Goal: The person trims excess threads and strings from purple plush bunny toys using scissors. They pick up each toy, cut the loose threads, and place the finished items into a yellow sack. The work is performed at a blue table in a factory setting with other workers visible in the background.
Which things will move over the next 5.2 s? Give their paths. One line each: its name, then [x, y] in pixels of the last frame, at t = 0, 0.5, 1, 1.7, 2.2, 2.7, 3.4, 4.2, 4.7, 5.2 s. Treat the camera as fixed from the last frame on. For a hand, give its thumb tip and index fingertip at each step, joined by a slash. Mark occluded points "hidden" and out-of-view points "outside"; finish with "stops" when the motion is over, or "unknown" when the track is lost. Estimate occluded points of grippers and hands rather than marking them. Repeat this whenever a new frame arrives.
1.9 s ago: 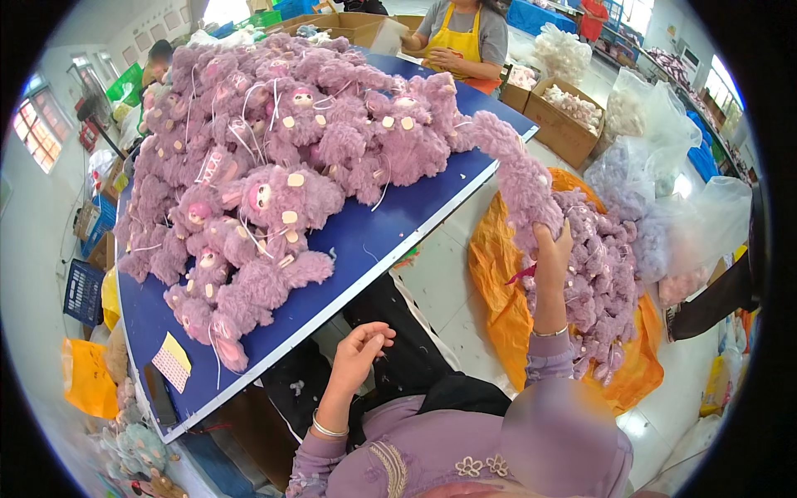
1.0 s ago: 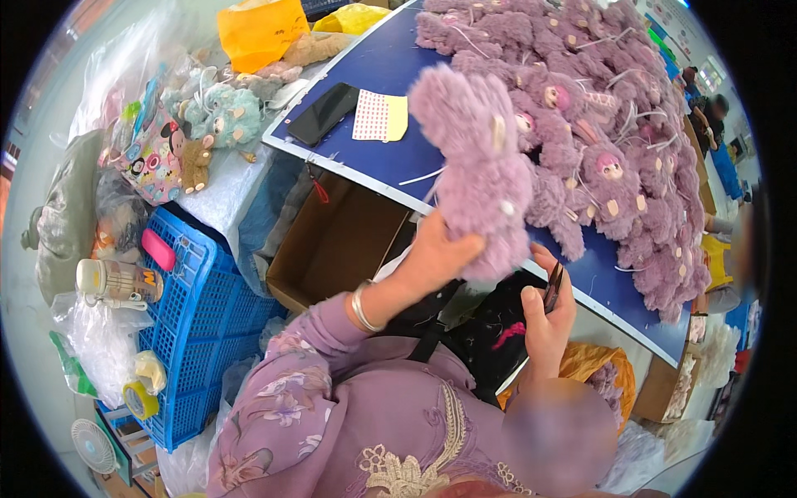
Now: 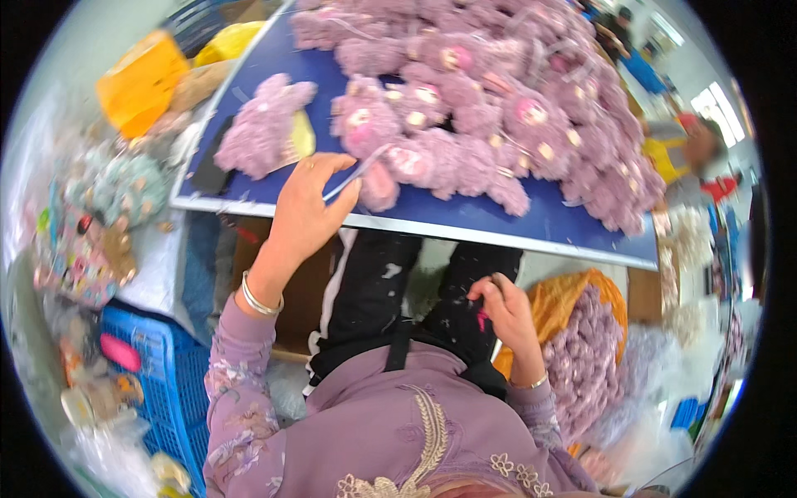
purple plush bunny: [366, 126] [366, 126] [366, 126] [366, 126] [366, 126] [366, 126] [362, 120] [343, 115] [359, 113] [373, 117]
left hand: [354, 187]/[348, 165] [369, 171]/[370, 144] [391, 176]/[395, 138] [355, 170]/[358, 146] [298, 117]/[303, 91] [397, 170]/[415, 122] [415, 172]/[407, 143] [364, 139]/[344, 92] [378, 129]/[355, 90] [378, 132]/[355, 96]
right hand: [486, 284]/[478, 295] [482, 301]/[479, 305] [486, 308]/[482, 310] [493, 315]/[484, 309] [472, 313]/[470, 311] [466, 307]/[462, 308] [471, 302]/[464, 304] [473, 297]/[467, 293] [479, 297]/[471, 294] [483, 296]/[476, 294]

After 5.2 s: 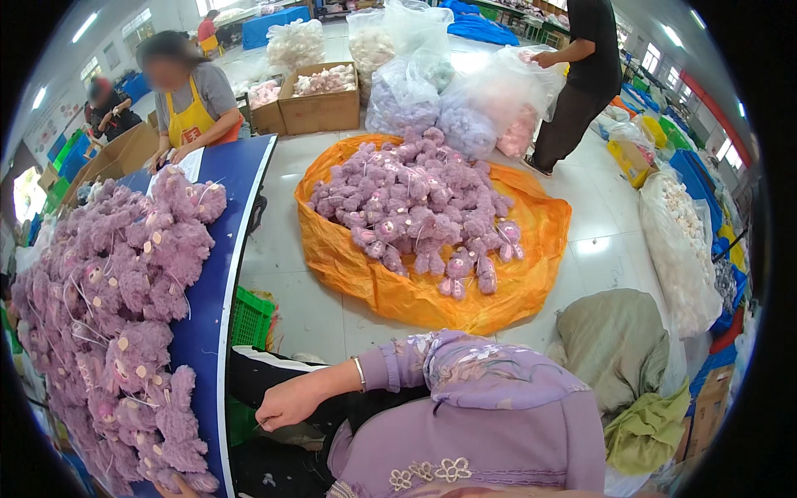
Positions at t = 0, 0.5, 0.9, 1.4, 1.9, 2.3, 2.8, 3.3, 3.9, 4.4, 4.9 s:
purple plush bunny: [166, 473] [168, 474] [166, 474] [152, 486] [206, 469] [199, 475] [207, 465] [190, 450] [197, 451] [217, 465] [205, 484]
black thread scissors with pink cord: hidden hidden hidden hidden [231, 363] [219, 382] [218, 385] [217, 388] [207, 391] [220, 398] [202, 413]
left hand: [175, 474]/[156, 480] [181, 476]/[161, 484] [180, 470]/[155, 479] [185, 472]/[165, 471] [226, 463]/[211, 443] [219, 458]/[200, 427] [216, 446]/[211, 426] [234, 432]/[207, 421] [237, 425]/[214, 419] [202, 443]/[200, 429] [196, 449]/[194, 441]
right hand: [269, 432]/[274, 426] [270, 432]/[276, 424] [275, 437]/[281, 427] [277, 437]/[282, 430] [227, 386]/[225, 378] [220, 403]/[212, 393] [250, 426]/[211, 430] [216, 420]/[208, 406] [217, 420]/[205, 406] [239, 426]/[219, 416] [200, 429]/[195, 430]

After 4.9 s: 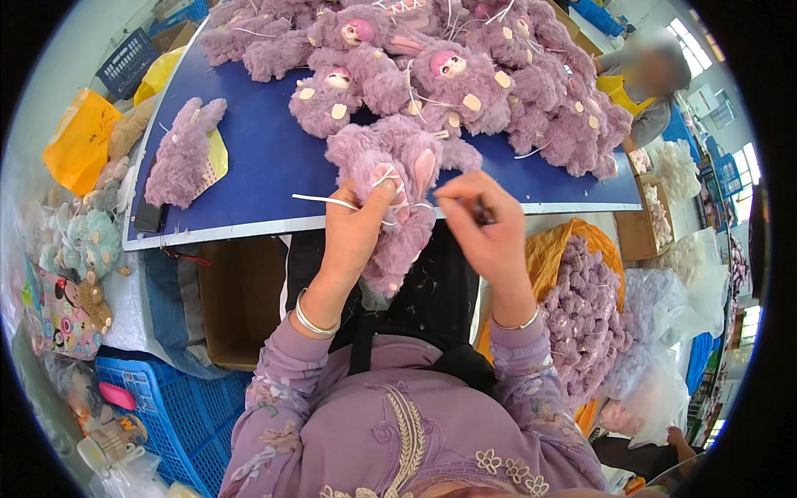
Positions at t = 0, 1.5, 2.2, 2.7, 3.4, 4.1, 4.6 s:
purple plush bunny: [398, 234] [400, 245] [399, 245] [404, 248] [413, 234] [435, 201] [439, 198]
black thread scissors with pink cord: [481, 212] [428, 208] [426, 207] [481, 183] [482, 196] [483, 208] [515, 241]
left hand: [390, 183]/[396, 178] [386, 186]/[397, 202] [387, 188]/[399, 204] [378, 180]/[390, 202] [369, 155]/[382, 159] [429, 202]/[423, 181] [431, 201]/[422, 178]
right hand: [445, 203]/[445, 195] [421, 221]/[436, 216] [417, 214]/[435, 216] [477, 188]/[465, 183] [415, 254]/[427, 217] [469, 206]/[450, 212] [491, 238]/[484, 242]

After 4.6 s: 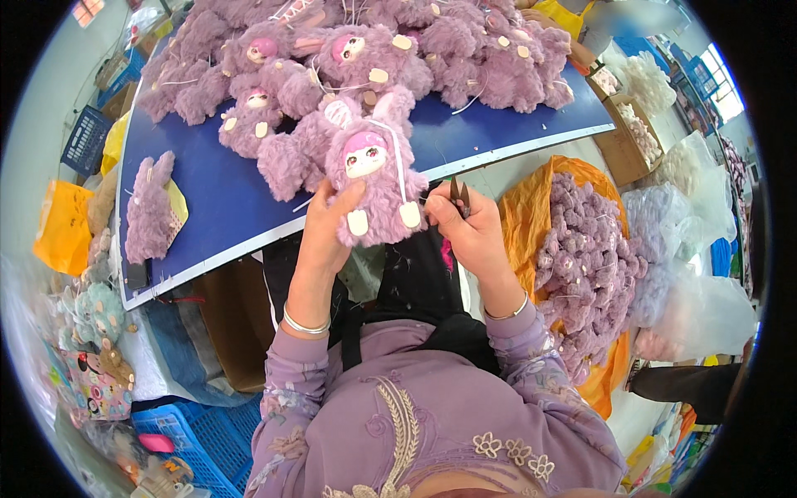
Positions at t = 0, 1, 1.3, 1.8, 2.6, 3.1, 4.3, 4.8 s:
purple plush bunny: [374, 178] [364, 170] [358, 165] [381, 175] [389, 164] [388, 164] [394, 167] [398, 169]
black thread scissors with pink cord: [460, 198] [446, 181] [439, 185] [448, 199] [462, 199] [455, 198] [464, 200] [462, 200]
left hand: [360, 185]/[355, 164] [367, 198]/[364, 166] [356, 192]/[354, 160] [376, 198]/[365, 161] [388, 188]/[393, 150] [385, 193]/[389, 153] [390, 193]/[395, 157] [390, 196]/[399, 161]
right hand: [431, 202]/[428, 208] [422, 186]/[421, 193] [413, 185]/[410, 194] [432, 212]/[428, 224] [451, 211]/[466, 201] [445, 215]/[462, 203] [453, 214]/[463, 199] [454, 214]/[462, 198]

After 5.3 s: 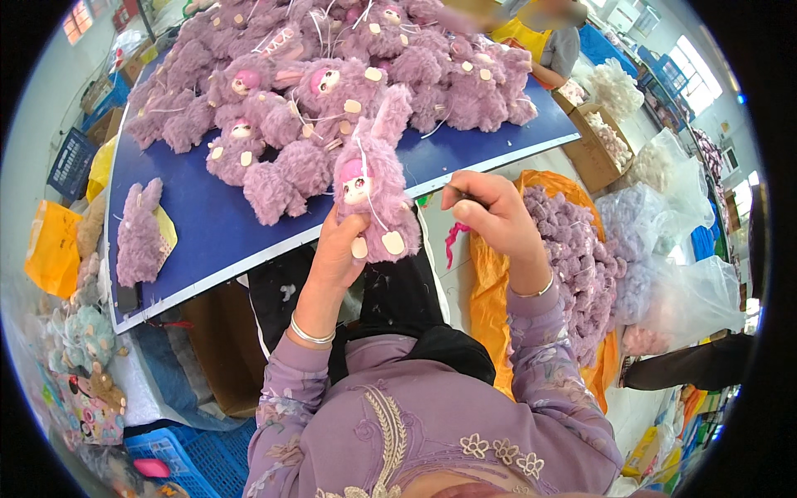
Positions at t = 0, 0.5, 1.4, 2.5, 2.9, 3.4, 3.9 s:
purple plush bunny: [371, 193] [352, 190] [570, 228] hidden hidden hidden hidden
purple plush bunny: [285, 181] [285, 181] [285, 181] [220, 130] [195, 171] [411, 204] [389, 205]
black thread scissors with pink cord: [468, 197] [495, 212] [568, 263] [429, 233] [432, 234] [461, 194] [433, 185]
left hand: [367, 218]/[374, 186] [354, 214]/[354, 184] [275, 173]/[267, 148] [203, 196]/[188, 171] [201, 205]/[194, 188] [395, 229]/[400, 211] [388, 237]/[382, 211]
right hand: [442, 226]/[443, 212] [477, 214]/[469, 217] [553, 253]/[549, 251] [430, 259]/[419, 264] [429, 250]/[414, 256] [422, 209]/[421, 182] [395, 213]/[390, 169]

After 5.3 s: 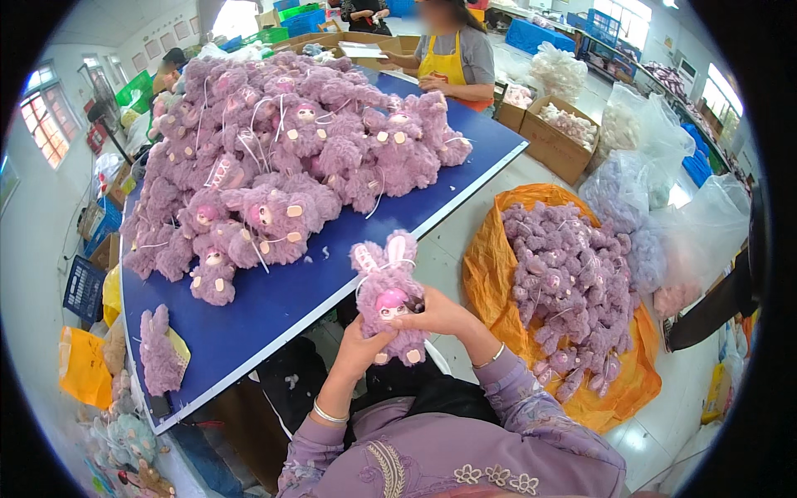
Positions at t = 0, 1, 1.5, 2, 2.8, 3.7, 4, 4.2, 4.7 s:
purple plush bunny: [391, 308] [381, 335] [404, 336] [392, 332] [428, 338] [455, 213] [467, 203] [484, 259] [456, 304]
black thread scissors with pink cord: [415, 305] [372, 85] hidden hidden [475, 354] [636, 250] [676, 209] [597, 202] [556, 257]
left hand: [394, 331]/[387, 311] [382, 358]/[378, 338] [401, 353]/[401, 331] [389, 343]/[397, 328] [419, 356]/[420, 334] [451, 228]/[439, 215] [449, 243]/[446, 211] [450, 245]/[475, 227] [421, 295]/[436, 278]
right hand: [392, 322]/[387, 294] [365, 100]/[364, 75] [372, 78]/[378, 64] [682, 294]/[691, 295] [465, 360]/[464, 368] [532, 227]/[520, 213] [665, 217]/[663, 223] [573, 212]/[563, 207] [528, 266]/[517, 261]

